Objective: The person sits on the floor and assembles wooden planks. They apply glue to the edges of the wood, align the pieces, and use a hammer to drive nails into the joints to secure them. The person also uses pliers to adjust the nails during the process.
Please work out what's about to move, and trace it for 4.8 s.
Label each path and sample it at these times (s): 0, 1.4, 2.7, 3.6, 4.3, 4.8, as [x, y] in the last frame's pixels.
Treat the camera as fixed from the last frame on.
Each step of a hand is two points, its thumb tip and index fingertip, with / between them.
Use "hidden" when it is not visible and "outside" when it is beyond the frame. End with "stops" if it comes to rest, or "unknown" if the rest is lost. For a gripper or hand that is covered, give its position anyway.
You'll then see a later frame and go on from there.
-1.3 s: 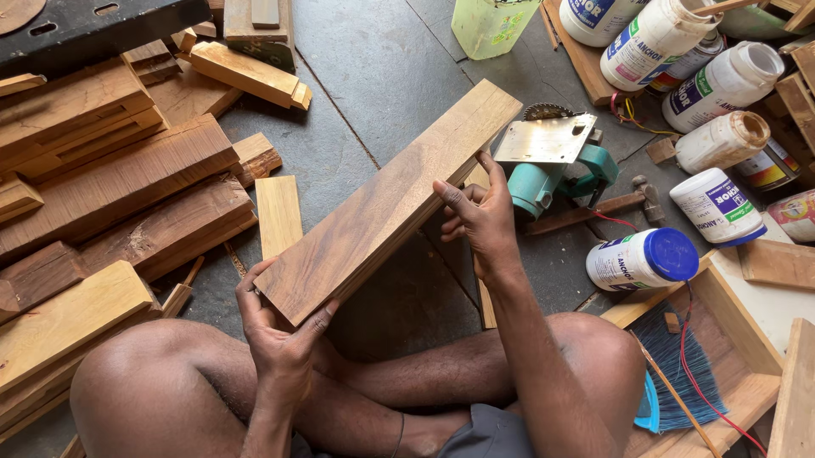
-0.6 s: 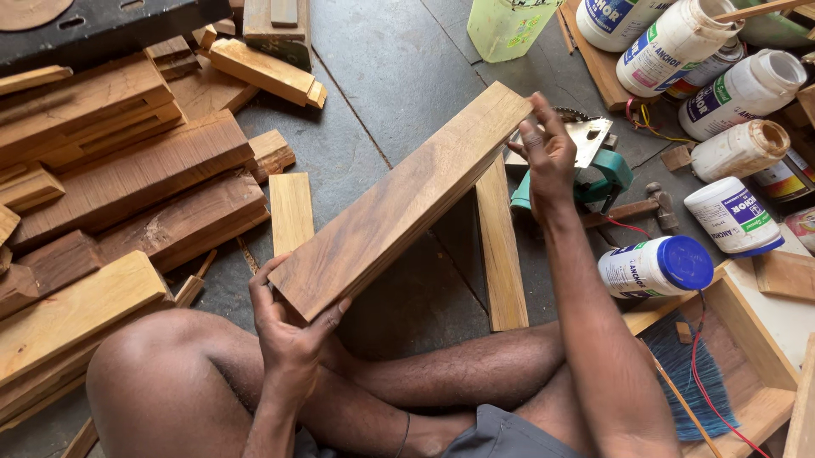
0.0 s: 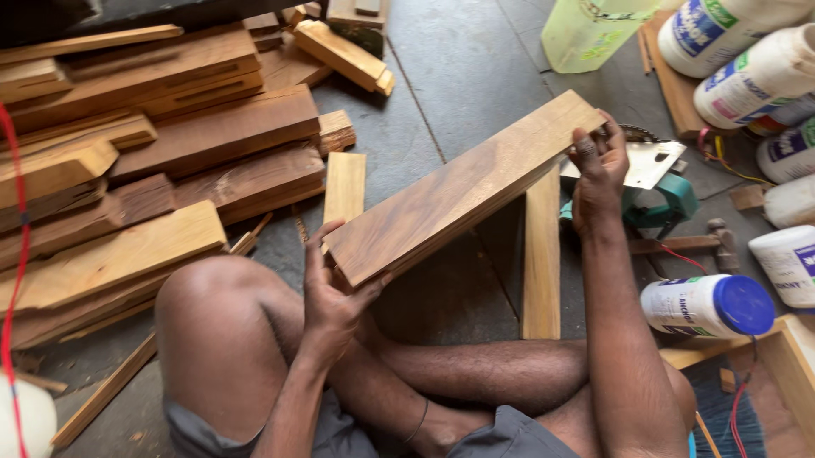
short pale wooden plank: [344, 197] [344, 197] [344, 197] [311, 282] [319, 276] [321, 258]
left hand: [395, 279]/[344, 220] [349, 267]/[339, 255] [351, 234]/[325, 216] [289, 251]/[323, 266] [369, 308]/[302, 226] [288, 177]/[278, 212]
right hand: [578, 131]/[596, 110] [572, 136]/[590, 112] [579, 143]/[596, 117] stops

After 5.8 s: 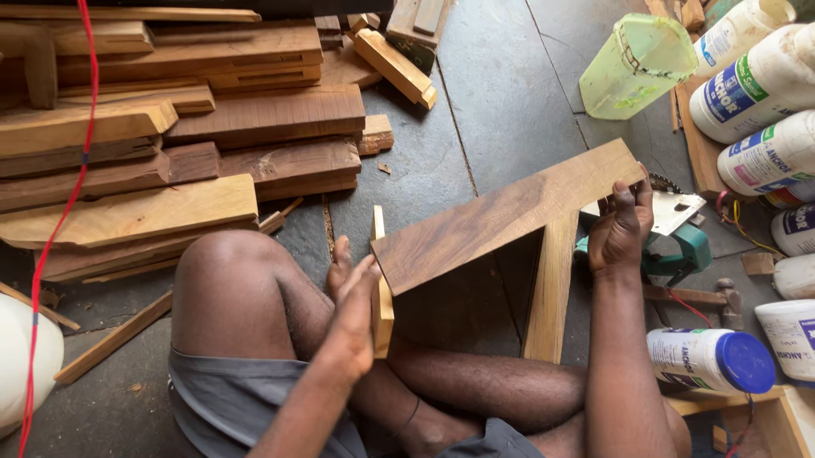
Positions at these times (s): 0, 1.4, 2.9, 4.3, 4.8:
short pale wooden plank: [382, 290] [339, 188] [343, 186] [338, 180] [346, 184]
left hand: [374, 262]/[369, 247] [343, 224]/[328, 198] [329, 234]/[329, 199] [351, 220]/[330, 195] [351, 221]/[329, 195]

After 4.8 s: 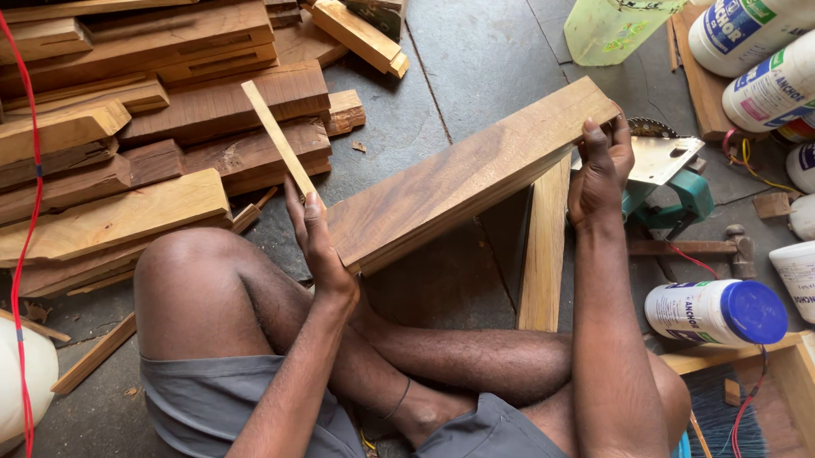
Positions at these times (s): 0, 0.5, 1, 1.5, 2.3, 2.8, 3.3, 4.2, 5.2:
short pale wooden plank: [290, 159] [289, 157] [297, 156] [295, 160] [341, 157] [363, 170] stops
left hand: [307, 198]/[287, 174] [302, 204]/[283, 179] [291, 218]/[288, 178] [298, 215]/[282, 186] [411, 251]/[402, 193] [374, 263]/[337, 220] [365, 259]/[338, 224] [370, 265]/[356, 237] [362, 264]/[348, 243]
right hand: [589, 124]/[601, 101] [591, 122]/[608, 99] [590, 122]/[603, 100] [606, 124]/[609, 110] [600, 132]/[614, 109] [597, 130]/[611, 106] [594, 126]/[609, 102] [604, 126]/[619, 101] [595, 129]/[617, 104]

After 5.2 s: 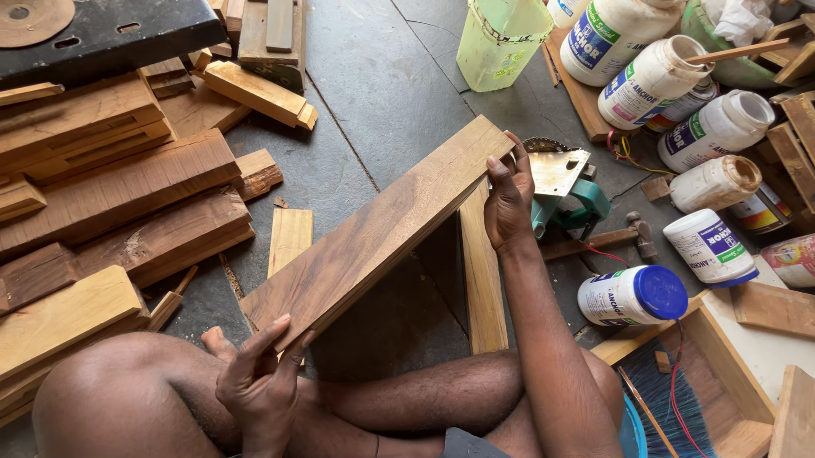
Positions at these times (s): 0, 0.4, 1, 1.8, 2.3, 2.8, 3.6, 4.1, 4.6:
long two-tone grained plank: [377, 232] [376, 230] [389, 217] [394, 217] [392, 205] [408, 228] [426, 242] [430, 246] [433, 251]
wide wooden board with glued edge: [388, 260] [386, 258] [402, 247] [406, 248] [400, 238] hidden hidden hidden hidden
light green plastic container: [500, 41] [500, 41] [500, 41] [500, 41] [500, 41] [500, 41] [453, 103] [468, 111] [462, 109]
left hand: [301, 339]/[280, 323] [303, 342]/[277, 321] [346, 307]/[328, 226] [345, 301]/[331, 228] [332, 300]/[326, 222] [334, 305]/[329, 241] [340, 312]/[336, 276] unknown
right hand: [491, 161]/[505, 134] [486, 161]/[499, 134] [489, 160]/[503, 131] [493, 164]/[506, 134] [516, 149]/[515, 128] [504, 55]/[522, 23] [450, 129]/[449, 131] [447, 116]/[436, 113] [450, 110]/[450, 114]

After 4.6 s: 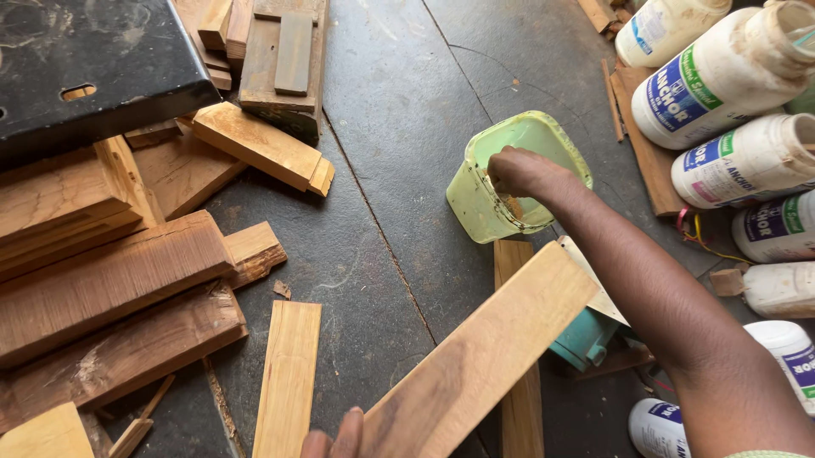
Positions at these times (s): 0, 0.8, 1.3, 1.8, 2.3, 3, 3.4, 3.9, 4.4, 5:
long two-tone grained plank: [471, 369] [477, 380] [488, 370] [462, 375] [450, 366] [352, 372] [267, 335] [62, 290] [98, 280] [236, 271]
wide wooden board with glued edge: hidden [447, 358] [454, 358] [470, 367] [490, 379] [439, 359] [463, 341] [417, 327] [299, 322] [285, 277]
left hand: [366, 452]/[360, 403] outside/[368, 416] outside/[371, 419] outside/[346, 409] outside/[340, 406] [302, 455]/[323, 409] outside/[284, 403] outside/[147, 391] [68, 456]/[85, 346] [222, 444]/[152, 355]
right hand: [508, 184]/[508, 189] [491, 202]/[489, 199] [469, 190]/[474, 198] [478, 209]/[480, 204] [507, 180]/[502, 168] [590, 304]/[592, 300] [607, 291]/[608, 289] [517, 212]/[516, 209] [259, 137]/[263, 132] [365, 303]/[381, 300]

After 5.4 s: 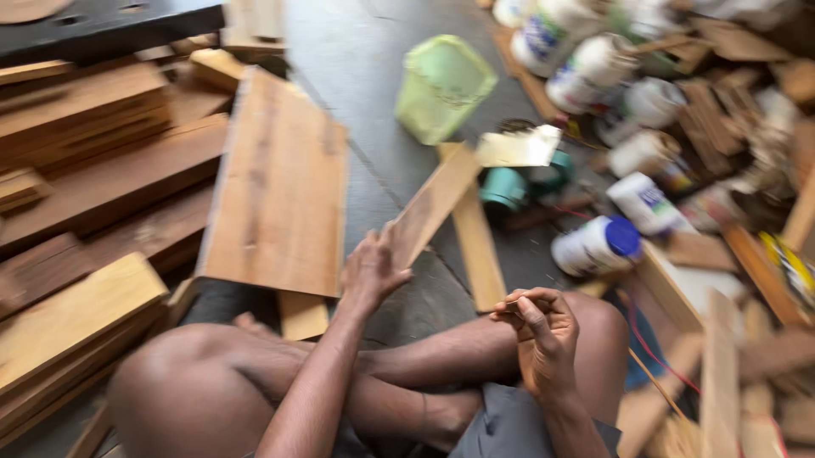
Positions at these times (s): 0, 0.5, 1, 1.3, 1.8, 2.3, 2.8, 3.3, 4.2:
long two-tone grained plank: [424, 214] [417, 222] [413, 217] [409, 225] [394, 241] stops
wooden-handled hammer: [550, 211] [550, 211] [550, 211] [550, 211] [550, 211] [550, 211] [550, 211] [559, 200] [628, 321]
small metal nails: [509, 304] [601, 306] [543, 293] [512, 286] [466, 276] [440, 330] [376, 282] hidden hidden
left hand: [412, 271]/[390, 214] [399, 270]/[381, 224] [390, 286]/[379, 255] [391, 295]/[371, 263] [466, 300]/[467, 272] [449, 343]/[439, 322] [374, 289]/[369, 282] [372, 307]/[369, 295] [363, 319]/[365, 315]
right hand: [525, 300]/[526, 292] [648, 298]/[645, 295] [524, 227]/[530, 225] [512, 215]/[514, 213] [480, 264]/[467, 268] [440, 317]/[435, 321] [467, 343]/[453, 325] [532, 210]/[549, 202] [668, 375]/[648, 322]

